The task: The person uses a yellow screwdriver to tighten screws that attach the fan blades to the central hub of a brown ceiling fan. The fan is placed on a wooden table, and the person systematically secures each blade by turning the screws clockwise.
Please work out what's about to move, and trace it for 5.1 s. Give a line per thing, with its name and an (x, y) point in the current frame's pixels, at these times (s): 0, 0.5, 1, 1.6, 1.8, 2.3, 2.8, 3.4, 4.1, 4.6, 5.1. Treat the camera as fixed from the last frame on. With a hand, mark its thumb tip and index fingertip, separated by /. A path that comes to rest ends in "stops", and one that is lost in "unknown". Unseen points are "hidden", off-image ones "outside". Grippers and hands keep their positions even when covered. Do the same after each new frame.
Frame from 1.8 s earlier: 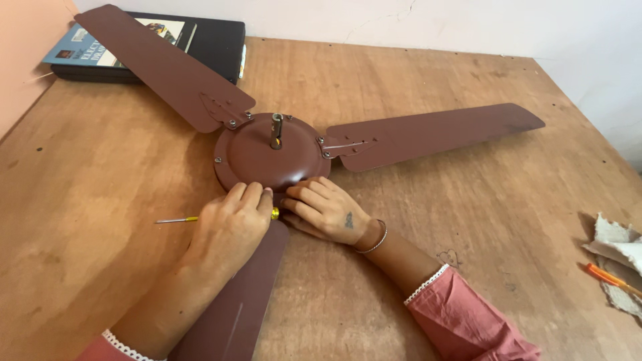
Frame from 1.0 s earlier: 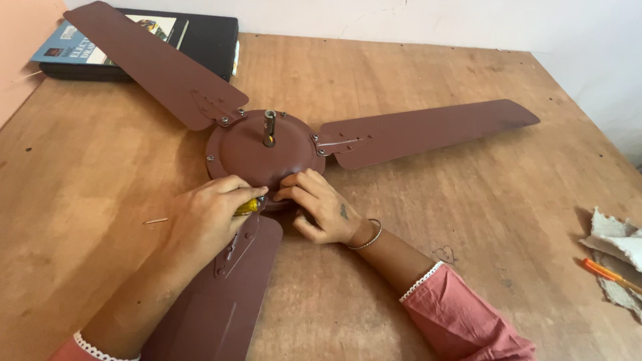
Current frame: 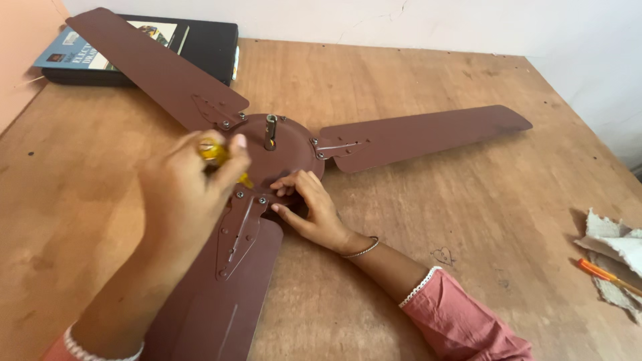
yellow screwdriver: (231, 168) (244, 173) (248, 168) (255, 173) (263, 170) (259, 174) (260, 173) (258, 167) (256, 170) (261, 173) (261, 176)
left hand: (240, 139)/(223, 166) (257, 151)/(236, 167) (264, 158)/(246, 122) (279, 164)/(252, 119) (278, 164)/(256, 136) (283, 168)/(258, 120) (275, 169)/(267, 133) (271, 158)/(255, 125) (271, 160)/(261, 135) (273, 176)/(272, 127) (280, 167)/(263, 126)

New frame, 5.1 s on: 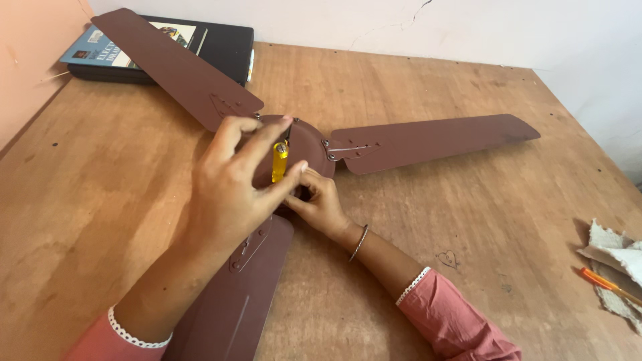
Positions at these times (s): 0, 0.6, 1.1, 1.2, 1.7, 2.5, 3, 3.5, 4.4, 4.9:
yellow screwdriver: (279, 171) (276, 166) (294, 170) (283, 175) (273, 172) (279, 168) (273, 168) (275, 168) (273, 173) (269, 168)
left hand: (296, 164)/(283, 124) (284, 158)/(275, 139) (293, 170)/(288, 126) (291, 172)/(288, 134) (288, 163)/(289, 145) (293, 162)/(284, 135) (292, 159)/(274, 137) (289, 159)/(280, 133) (296, 162)/(271, 145) (281, 157)/(266, 145)

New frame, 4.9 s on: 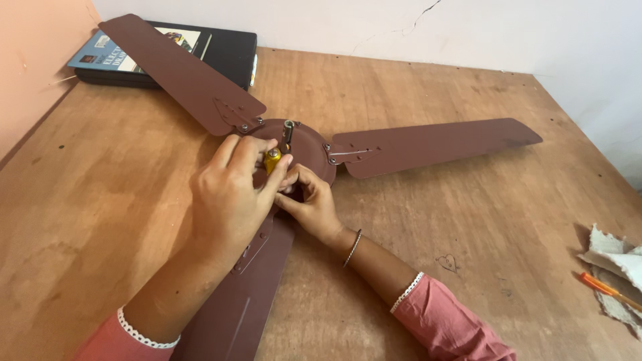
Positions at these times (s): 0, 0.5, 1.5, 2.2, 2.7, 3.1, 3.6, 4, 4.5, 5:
yellow screwdriver: (272, 168) (279, 179) (282, 177) (279, 172) (277, 170) (266, 178) (270, 180) (270, 176) (269, 173) (276, 173)
left hand: (284, 158)/(269, 145) (294, 174)/(298, 138) (300, 169)/(277, 167) (290, 169)/(272, 158) (286, 171)/(268, 167) (268, 167)/(262, 158) (264, 180)/(272, 160) (274, 176)/(271, 150) (286, 166)/(254, 169) (293, 163)/(274, 157)
right hand: (274, 196)/(285, 191) (280, 197)/(283, 185) (277, 193)/(283, 171) (280, 199)/(289, 190) (278, 202)/(282, 186) (273, 205)/(277, 186) (279, 204)/(277, 187) (281, 200)/(276, 187) (282, 199)/(278, 186) (287, 200)/(282, 186)

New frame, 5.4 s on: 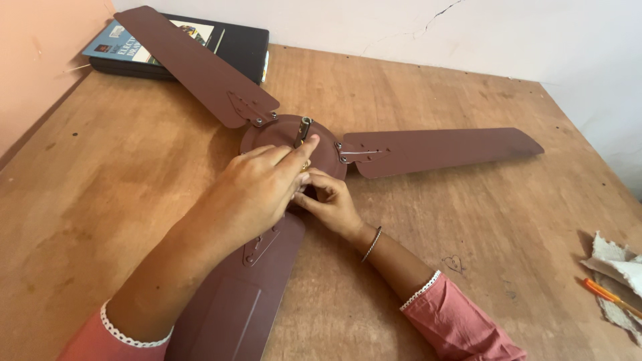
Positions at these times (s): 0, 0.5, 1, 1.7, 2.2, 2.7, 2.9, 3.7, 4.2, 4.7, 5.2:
yellow screwdriver: (299, 175) (294, 172) (305, 181) (297, 174) (297, 192) (306, 181) (308, 179) (320, 199) (303, 161) (292, 171) (301, 179)
left hand: (301, 179)/(314, 139) (313, 170)/(291, 141) (323, 180)/(301, 168) (308, 177)/(293, 165) (304, 200)/(320, 179) (323, 192)/(309, 163) (320, 178)/(301, 170) (329, 208)/(337, 186) (306, 165)/(307, 119) (313, 171)/(294, 152) (313, 183)/(304, 161)
right hand: (294, 198)/(293, 186) (293, 194)/(293, 181) (293, 195)/(304, 185) (292, 202)/(295, 185) (295, 205)/(299, 185) (290, 196)/(296, 187) (292, 197)/(295, 193) (308, 205)/(304, 188) (297, 193)/(294, 181) (296, 195)/(301, 180) (293, 197)/(300, 172)

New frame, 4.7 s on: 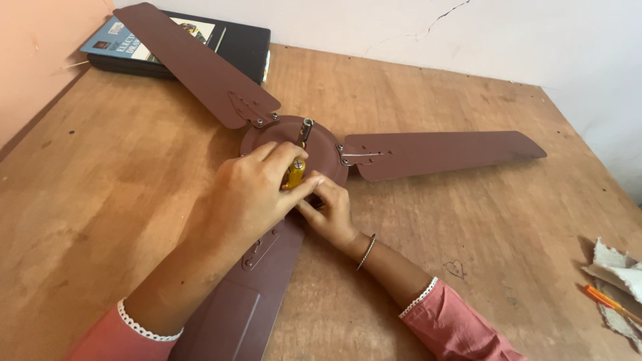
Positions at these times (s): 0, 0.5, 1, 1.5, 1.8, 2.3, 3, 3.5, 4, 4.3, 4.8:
yellow screwdriver: (294, 176) (303, 185) (225, 118) (267, 80) (264, 92) (247, 86) (250, 85) (270, 81) (267, 82) (272, 78) (274, 79)
left hand: (316, 176)/(296, 157) (315, 188)/(306, 166) (232, 107)/(220, 103) (278, 61)/(259, 61) (274, 76)/(260, 79) (257, 71)/(240, 72) (262, 74)/(247, 77) (285, 78)/(267, 44) (284, 77)/(272, 42) (277, 70)/(283, 41) (282, 73)/(281, 48)
right hand: (297, 199)/(302, 184) (294, 201)/(301, 176) (328, 167)/(332, 164) (298, 119)/(288, 107) (296, 122)/(279, 114) (293, 122)/(275, 116) (290, 119)/(275, 112) (281, 118)/(281, 103) (275, 113)/(279, 100) stops

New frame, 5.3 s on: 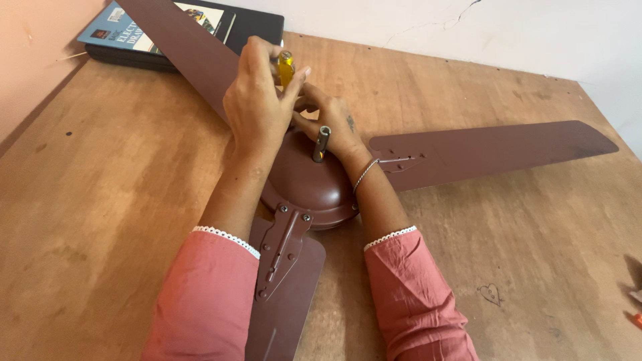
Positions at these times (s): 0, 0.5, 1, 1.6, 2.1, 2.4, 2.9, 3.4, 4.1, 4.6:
yellow screwdriver: (287, 80) (278, 75) (301, 79) (298, 76) (290, 65) (291, 67) (294, 83) (287, 69) (290, 67) (295, 61)
left hand: (308, 70)/(276, 57) (294, 63)/(262, 38) (321, 78)/(301, 39) (314, 64)/(290, 63) (297, 59)/(284, 52) (299, 71)/(279, 16) (321, 73)/(289, 52) (296, 65)/(277, 20) (305, 57)/(288, 19) (304, 55)/(289, 6)
right hand: (291, 114)/(292, 87) (289, 111)/(290, 90) (305, 100)/(305, 85) (302, 97)/(312, 84) (296, 100)/(299, 85) (299, 100)/(301, 87) (297, 102)/(301, 82) (297, 102)/(296, 80) (301, 104)/(301, 90) (301, 100)/(302, 85)

